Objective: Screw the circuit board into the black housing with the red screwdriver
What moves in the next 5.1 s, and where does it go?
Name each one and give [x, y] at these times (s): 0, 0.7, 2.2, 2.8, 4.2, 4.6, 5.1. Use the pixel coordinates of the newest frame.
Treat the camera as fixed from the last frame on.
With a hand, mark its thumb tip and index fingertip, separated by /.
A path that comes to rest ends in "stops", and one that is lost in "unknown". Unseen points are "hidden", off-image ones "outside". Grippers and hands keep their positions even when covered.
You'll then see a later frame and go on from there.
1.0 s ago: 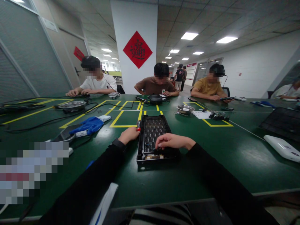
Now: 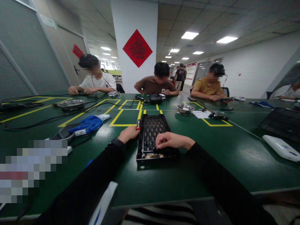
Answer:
red and black screwdriver: [138, 127] [138, 127] [136, 124] [136, 124] [137, 115] [172, 120] [172, 119]
left hand: [140, 131]/[137, 135] [140, 131]/[137, 135] [136, 128]/[134, 131] [135, 127]/[133, 130] [136, 119]/[134, 124] [160, 129]/[159, 130] [163, 128]/[160, 139]
right hand: [159, 149]/[158, 149] [158, 150]/[157, 150] [159, 150]/[156, 148] [160, 152]/[156, 150] [160, 146]/[154, 141] [162, 124]/[158, 120] [167, 120]/[164, 119]

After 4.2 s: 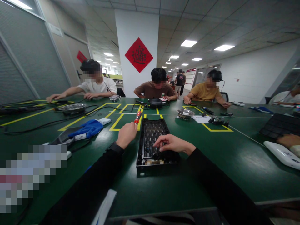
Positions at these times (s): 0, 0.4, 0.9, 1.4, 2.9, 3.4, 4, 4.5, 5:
red and black screwdriver: [137, 119] [173, 125] [172, 124] [167, 123] [165, 124] stops
left hand: [136, 124]/[134, 128] [161, 134]/[159, 135] [164, 134]/[160, 145] [166, 141]/[160, 147] [160, 150]/[160, 149] [165, 143]/[164, 141] [164, 147]/[164, 144] [163, 147]/[165, 145] [162, 148]/[165, 146]
right hand: [160, 152]/[154, 146] [162, 129]/[159, 125] [167, 126]/[164, 124] [169, 124]/[164, 125] [168, 125]/[161, 125] [168, 126]/[162, 122] [167, 126]/[161, 125] stops

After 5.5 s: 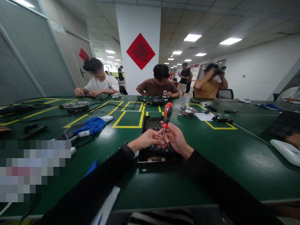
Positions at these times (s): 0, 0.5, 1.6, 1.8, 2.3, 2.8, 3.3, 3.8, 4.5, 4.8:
right hand: [168, 125]/[162, 123] [165, 127]/[165, 126] [167, 126]/[164, 127] [168, 125]/[164, 126] [168, 125]/[163, 125] [168, 125]/[164, 126] [168, 125]/[165, 128] [168, 125]/[165, 127] [167, 126]/[165, 127] [168, 126]/[162, 123]

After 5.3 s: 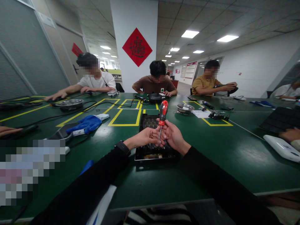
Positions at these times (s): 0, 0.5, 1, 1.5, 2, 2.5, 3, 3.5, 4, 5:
red and black screwdriver: [162, 120] [162, 120] [162, 120] [162, 119] [162, 120] [162, 120] [163, 120] [181, 114] [172, 125] [174, 125]
left hand: [161, 144]/[164, 142] [161, 144]/[165, 141] [162, 144]/[164, 141] [161, 143]/[164, 141] [161, 144]/[164, 141] [161, 144]/[165, 141] [161, 143]/[165, 140] [150, 120]/[156, 121] [144, 116]/[149, 120] [154, 127]/[154, 125]
right hand: [166, 121]/[159, 122] [163, 123]/[162, 125] [166, 121]/[158, 121] [166, 121]/[158, 121] [163, 123]/[160, 123] [164, 123]/[163, 125] [166, 122]/[159, 120] [178, 115]/[177, 116] [163, 126]/[163, 123] [172, 121]/[171, 122]

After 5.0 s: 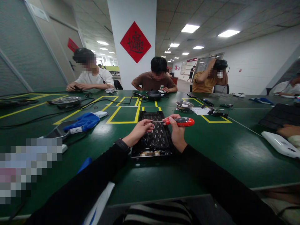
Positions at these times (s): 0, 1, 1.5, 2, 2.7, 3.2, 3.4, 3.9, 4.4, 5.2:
red and black screwdriver: [172, 122] [182, 119] [175, 122] hidden hidden [169, 127] [169, 127] [169, 127] [169, 127] [176, 127]
left hand: [153, 124]/[153, 122] [153, 124]/[155, 124] [153, 123]/[155, 125] [153, 123]/[155, 126] [151, 117]/[155, 125] stops
right hand: [171, 118]/[170, 119] [177, 116]/[178, 114] [169, 120]/[171, 118] [167, 122]/[168, 121] [158, 127]/[158, 128] [158, 148]/[158, 150] [158, 149]/[158, 150] [158, 149]/[157, 151] [159, 146]/[158, 147] [178, 129]/[173, 125]

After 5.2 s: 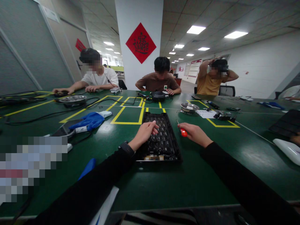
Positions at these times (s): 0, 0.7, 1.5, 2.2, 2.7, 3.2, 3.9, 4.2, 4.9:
red and black screwdriver: [183, 131] [182, 128] [184, 128] [193, 125] [178, 132] stops
left hand: [156, 121]/[159, 128] [156, 121]/[159, 128] [161, 126]/[163, 131] [165, 140]/[167, 138] [164, 140]/[167, 130] [163, 139]/[164, 131] [157, 134]/[162, 131] stops
right hand: [184, 133]/[179, 129] [184, 124]/[181, 125] [188, 124]/[184, 125] [196, 122]/[192, 121] [182, 130]/[175, 127] [164, 137]/[162, 137] [168, 153]/[166, 154] [165, 154]/[164, 155] [163, 155]/[163, 153]

